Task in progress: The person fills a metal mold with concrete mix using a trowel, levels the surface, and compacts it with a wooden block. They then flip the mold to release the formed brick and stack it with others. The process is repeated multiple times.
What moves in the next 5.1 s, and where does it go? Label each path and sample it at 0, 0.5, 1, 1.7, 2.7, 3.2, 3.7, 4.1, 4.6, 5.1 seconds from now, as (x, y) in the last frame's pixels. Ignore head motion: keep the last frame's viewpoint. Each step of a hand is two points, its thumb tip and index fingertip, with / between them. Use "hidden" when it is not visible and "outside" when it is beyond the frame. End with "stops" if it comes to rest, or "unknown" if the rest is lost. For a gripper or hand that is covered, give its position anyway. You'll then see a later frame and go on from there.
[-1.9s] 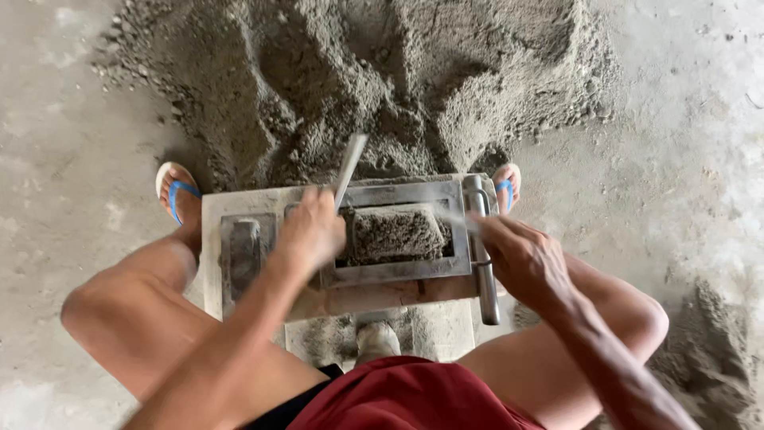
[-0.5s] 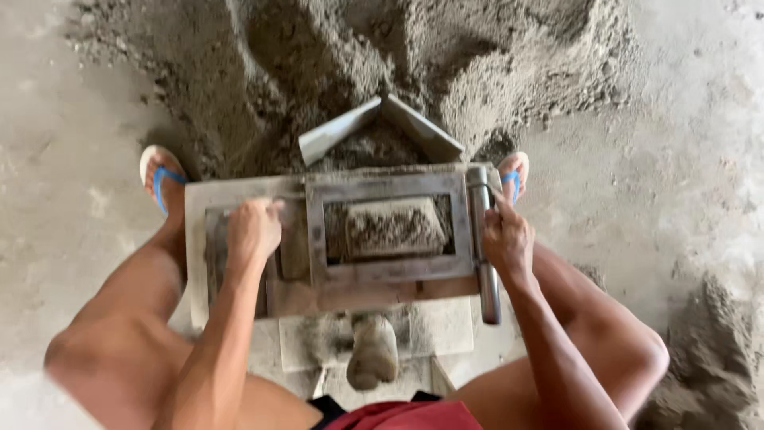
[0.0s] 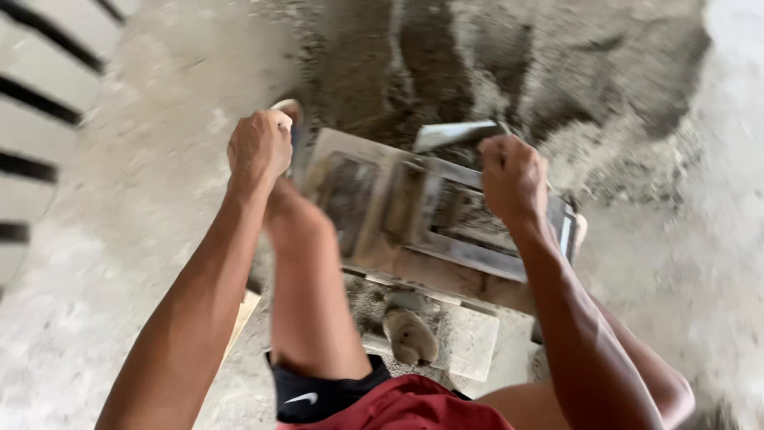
wooden tamping block: (242, 317) (203, 320) (179, 229) (596, 208) (571, 221) (529, 216) (530, 215) (540, 213) (561, 219) (547, 221)
steel pipe: (565, 236) (565, 236) (565, 236) (559, 269) (603, 252) (617, 245) (523, 272) (523, 291) (558, 315) (571, 262)
left hand: (282, 141)/(291, 142) (241, 313)/(221, 294) (212, 238)/(197, 214) (592, 243)/(573, 209) (544, 262)/(535, 204) (465, 253)/(483, 189) (467, 252)/(482, 190) (472, 253)/(484, 191) (527, 257)/(525, 197) (536, 259)/(535, 217)
right hand: (489, 153)/(481, 157) (225, 271)/(217, 264) (234, 175)/(230, 150) (550, 304)/(561, 318) (629, 239)/(608, 265) (632, 240)/(608, 252) (547, 240)/(527, 267) (555, 252)/(530, 275) (591, 293)/(564, 312) (605, 293)/(596, 288)

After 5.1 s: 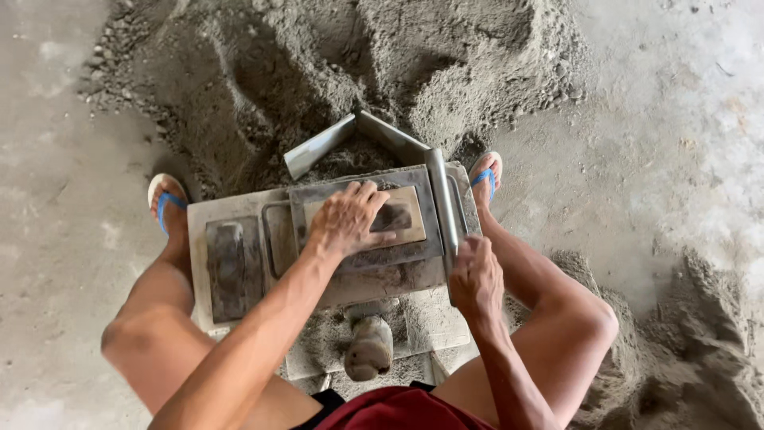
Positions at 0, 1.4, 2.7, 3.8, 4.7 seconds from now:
wooden tamping block: (370, 219) (209, 378) stops
flat rectangular trowel: hidden hidden (606, 352) (628, 375) (407, 245)
left hand: (397, 246)/(380, 207) (187, 234)/(176, 207) (730, 326)/(692, 307) (751, 351)/(709, 330) (334, 230)/(328, 202)
right hand: (465, 250)/(460, 246) (238, 294)/(217, 275) (611, 346)/(622, 356) (611, 375)/(612, 383) (404, 271)/(414, 260)

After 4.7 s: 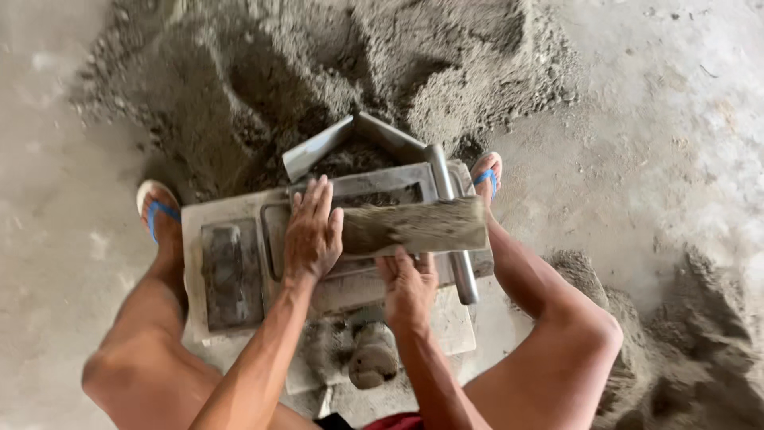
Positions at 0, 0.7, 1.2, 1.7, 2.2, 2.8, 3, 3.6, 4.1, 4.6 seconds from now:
flat rectangular trowel: (412, 228) (307, 238) (398, 210) (429, 183) (413, 167) (319, 245) (386, 224) (465, 162) (399, 191) (315, 229)
left hand: (338, 215)/(331, 189) (241, 213)/(248, 184) (319, 207)/(315, 183) (319, 205)/(316, 180) (313, 200)/(314, 174) (256, 219)/(263, 186) (311, 211)/(311, 184) (328, 207)/(325, 181) (323, 208)/(320, 181) (306, 209)/(302, 181)
right hand: (410, 253)/(420, 243) (312, 245)/(336, 210) (398, 214)/(438, 170) (452, 187)/(462, 186) (434, 181)/(445, 182) (324, 260)/(342, 241) (388, 238)/(412, 205) (469, 185)/(479, 173) (408, 213)/(421, 204) (329, 259)/(334, 235)

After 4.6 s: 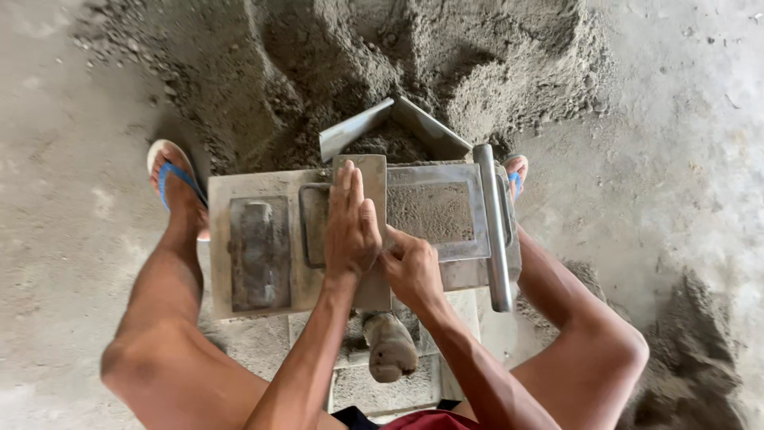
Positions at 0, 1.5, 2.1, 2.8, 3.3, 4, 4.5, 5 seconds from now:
steel pipe: (493, 227) (493, 227) (493, 227) (493, 227) (512, 232) (519, 253) (553, 203) (487, 235)
flat rectangular trowel: (364, 229) (701, 327) hidden hidden hidden hidden hidden hidden
metal press lid with handle: (260, 253) (260, 253) (260, 253) (281, 235) (446, 216) (446, 216) (435, 217) (417, 226)
left hand: (365, 209)/(360, 178) (684, 301)/(684, 289) (364, 214)/(366, 206) (309, 235)/(274, 237) (474, 241)/(452, 208) (484, 238)/(460, 194) (457, 252)/(443, 194) (422, 269)/(402, 203)
right hand: (377, 263)/(382, 237) (692, 352)/(690, 344) (422, 239)/(415, 223) (560, 237)/(560, 235) (542, 236)/(530, 238) (555, 247)/(545, 237) (561, 211)/(553, 188) (451, 233)/(454, 262)

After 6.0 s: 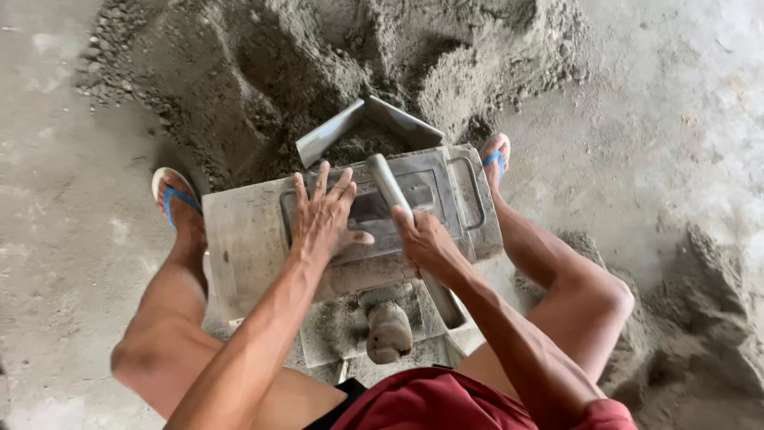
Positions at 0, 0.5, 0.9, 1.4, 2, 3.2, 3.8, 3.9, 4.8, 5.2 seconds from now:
steel pipe: (414, 239) (411, 231) (422, 249) (457, 245) (479, 211) stops
metal press lid with handle: (376, 209) (377, 212) (382, 209) (386, 208) (388, 214) (393, 270) (415, 381) (415, 381) (426, 347) (403, 321)
metal brick mold: (382, 211) (382, 211) (382, 211) (382, 211) (386, 219) (393, 268) (403, 334) (400, 319) (376, 326) (376, 326)
left hand: (376, 253)/(353, 197) (373, 255)/(351, 199) (373, 253)/(352, 198) (363, 221)/(334, 189) (291, 197)/(298, 210) (335, 197)/(322, 214) (323, 333)/(332, 341) (322, 326)/(334, 333) (446, 385)/(431, 345) (414, 351)/(387, 314)
right hand: (397, 218)/(404, 248) (394, 223)/(398, 251) (399, 228)/(406, 259) (460, 226)/(447, 241) (496, 223)/(497, 228) (492, 267)/(481, 266) (477, 308)/(487, 296) (472, 303)/(467, 297) (481, 372)/(480, 341) (448, 336)/(440, 293)

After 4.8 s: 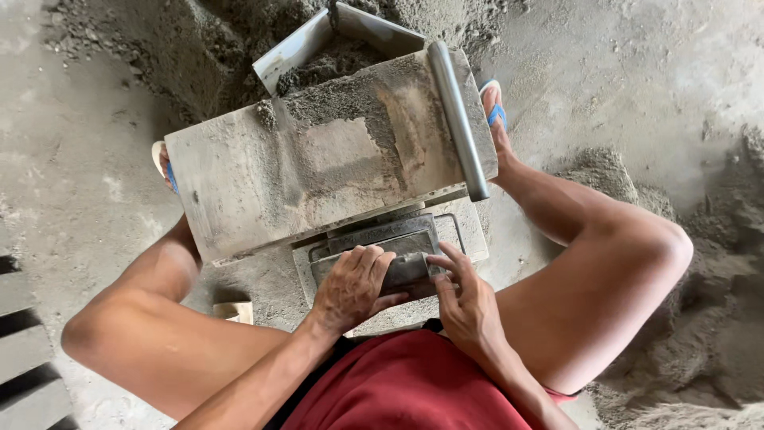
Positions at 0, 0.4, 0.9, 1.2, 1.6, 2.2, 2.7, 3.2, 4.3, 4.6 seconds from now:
metal press lid with handle: (388, 265) (356, 237) (205, 176) (200, 180) (198, 189) (198, 189) (198, 189) hidden hidden hidden
freshly molded concrete brick: (380, 276) (380, 276) (380, 276) (380, 276) (380, 276) (333, 206) hidden hidden hidden hidden
left hand: (410, 302)/(390, 261) (371, 268)/(340, 231) (220, 174)/(209, 183) (223, 173)/(174, 172) (282, 252)/(319, 264) (188, 186)/(262, 186) unknown
right hand: (440, 282)/(440, 250) (393, 242)/(380, 195) (210, 151)/(182, 126) (261, 143)/(242, 122) (473, 218)/(450, 222) (375, 140)/(380, 161) unknown

